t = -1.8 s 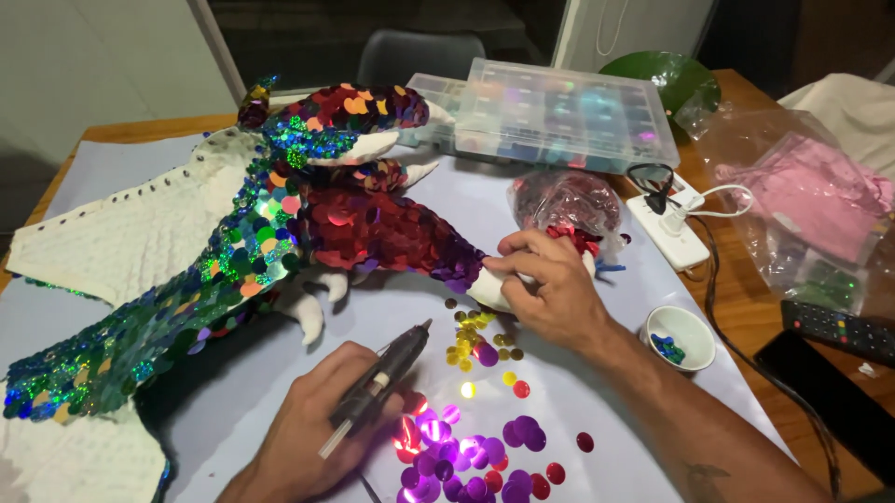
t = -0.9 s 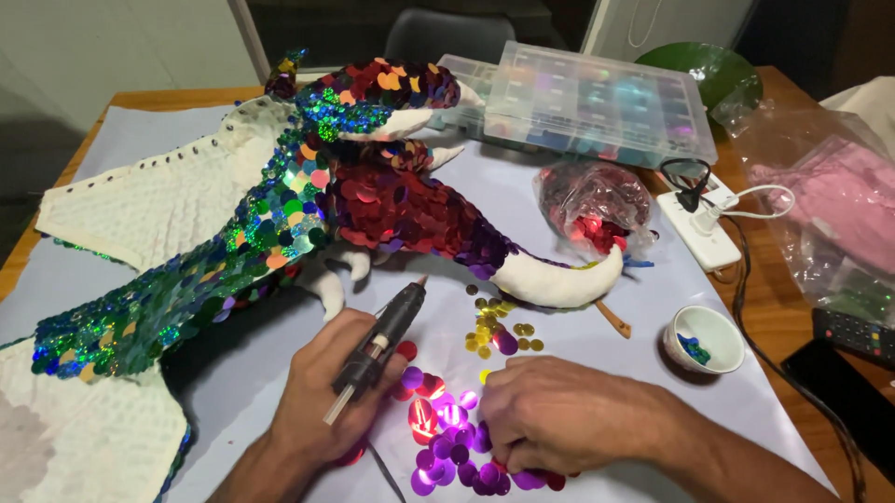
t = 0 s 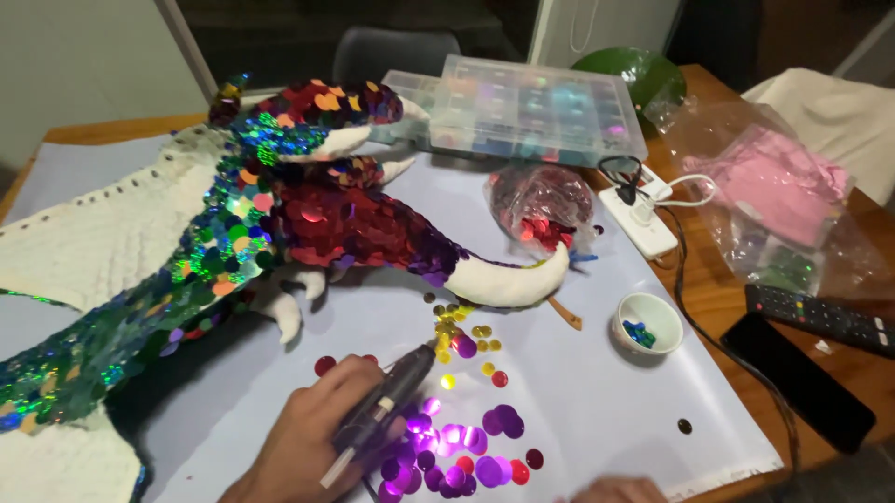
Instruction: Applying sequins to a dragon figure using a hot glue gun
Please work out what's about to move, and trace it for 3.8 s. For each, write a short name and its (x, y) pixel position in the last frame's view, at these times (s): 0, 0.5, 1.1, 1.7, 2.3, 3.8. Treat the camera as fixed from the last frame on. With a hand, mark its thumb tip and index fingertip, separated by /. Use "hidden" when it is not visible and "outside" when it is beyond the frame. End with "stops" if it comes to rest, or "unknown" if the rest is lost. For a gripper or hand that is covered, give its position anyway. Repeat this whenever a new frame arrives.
black hot glue gun: (385, 404) (375, 394) (372, 388) (376, 388) (382, 392) (374, 387)
red sequin: hidden (515, 411) (428, 332) (426, 334) (432, 327) (458, 265)
left hand: (402, 428)/(397, 394) (393, 422)/(389, 391) (389, 410)/(388, 383) (388, 411)/(391, 391) (397, 415)/(393, 397) (387, 410)/(390, 383)
right hand: (546, 475)/(549, 465) (516, 411)/(513, 411) (439, 332)/(431, 333) (438, 333)/(427, 334) (443, 327)/(437, 331) (493, 271)/(460, 261)

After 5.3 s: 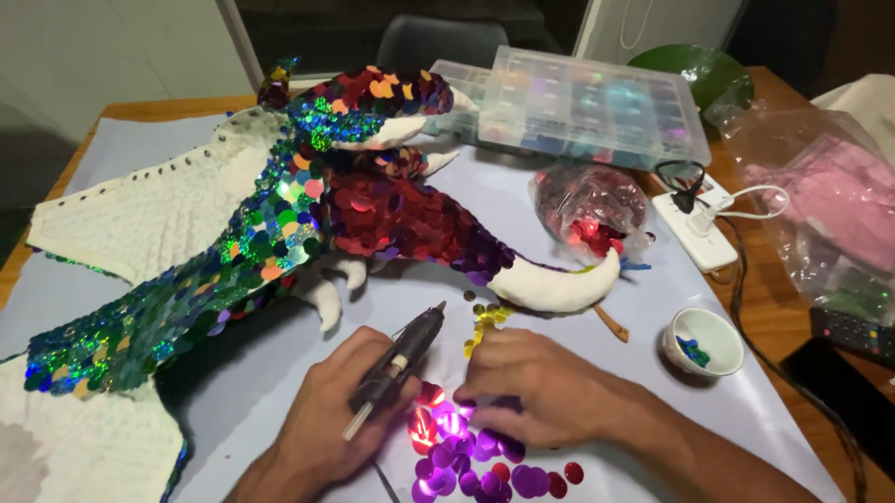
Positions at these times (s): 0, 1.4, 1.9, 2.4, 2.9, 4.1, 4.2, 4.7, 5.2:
black hot glue gun: (399, 361) (418, 379) (422, 384) (424, 389) (424, 390) (419, 387) (418, 386) (388, 354) (398, 361)
purple sequin: hidden (470, 333) (476, 322) (501, 274) (496, 277) (497, 276) (496, 276) hidden hidden
left hand: (415, 384)/(408, 373) (429, 405)/(427, 387) (433, 409)/(420, 398) (437, 416)/(421, 404) (439, 419)/(420, 402) (435, 415)/(424, 390) (434, 415)/(425, 389) (408, 376)/(401, 366) (414, 386)/(406, 374)
right hand: (462, 418)/(457, 403) (481, 331)/(471, 336) (483, 324)/(477, 323) (500, 271)/(512, 282) (493, 276)/(505, 281) (499, 282)/(505, 277) (499, 285)/(505, 278) (460, 434)/(453, 419) (444, 449)/(447, 436)

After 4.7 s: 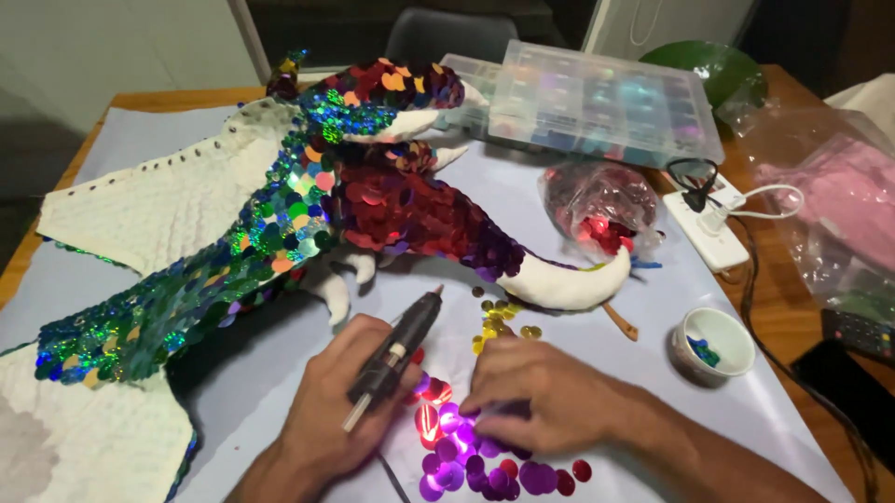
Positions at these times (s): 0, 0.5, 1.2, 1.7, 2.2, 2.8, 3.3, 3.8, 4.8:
black hot glue gun: (397, 348) (407, 355) (399, 349) (399, 341) (430, 382) stops
purple sequin: hidden hidden (451, 384) (443, 382) (485, 324) (483, 327) (485, 325) (503, 294) (500, 278)
left hand: (417, 370)/(410, 359) (424, 380)/(415, 368) (452, 391)/(442, 390) (444, 388)/(438, 376) (449, 404)/(441, 384) (450, 403)/(447, 386) (450, 405)/(445, 393) (445, 402)/(435, 385) (446, 405)/(429, 393)
right hand: (469, 429)/(462, 414) (453, 443)/(455, 430) (457, 398)/(455, 382) (467, 395)/(453, 380) (499, 326)/(491, 332) (494, 334)/(485, 329) (495, 331)/(486, 328) (509, 295)/(519, 308) (498, 281)/(512, 295)

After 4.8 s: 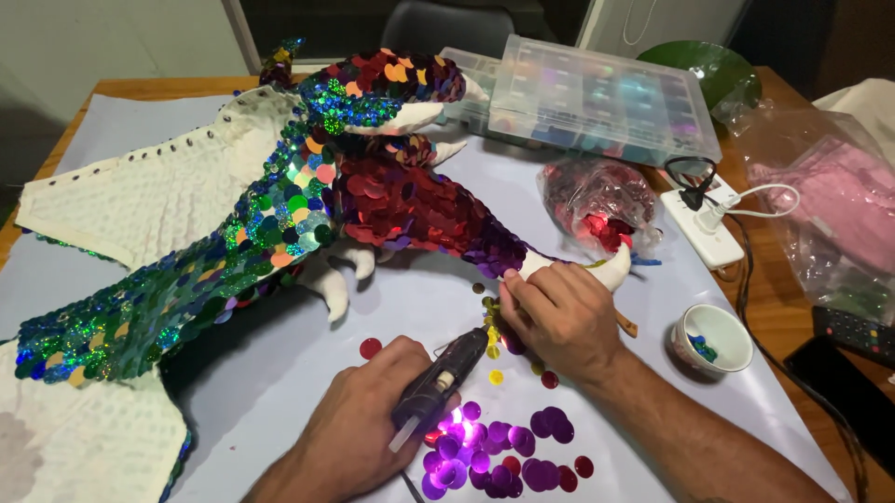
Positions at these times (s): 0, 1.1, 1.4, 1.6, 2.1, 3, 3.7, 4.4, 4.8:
black hot glue gun: (442, 379) (437, 372) (437, 369) (436, 370) (426, 359) (417, 354) (402, 349) (394, 341) (441, 375)
purple sequin: hidden hidden hidden hidden hidden hidden (463, 380) (457, 364) (493, 320)
left hand: (452, 403)/(434, 391) (451, 395)/(435, 377) (452, 394)/(436, 376) (451, 395)/(435, 375) (444, 383)/(429, 369) (438, 380)/(430, 370) (456, 378)/(454, 368) (447, 365)/(443, 365) (462, 398)/(459, 388)
right hand: (503, 278)/(518, 292) (509, 282)/(514, 283) (497, 291)/(514, 274) (504, 279)/(513, 282) (508, 319)/(504, 322) (470, 396)/(461, 397) (456, 389)/(458, 395) (468, 370)/(460, 369) (508, 323)/(499, 319)

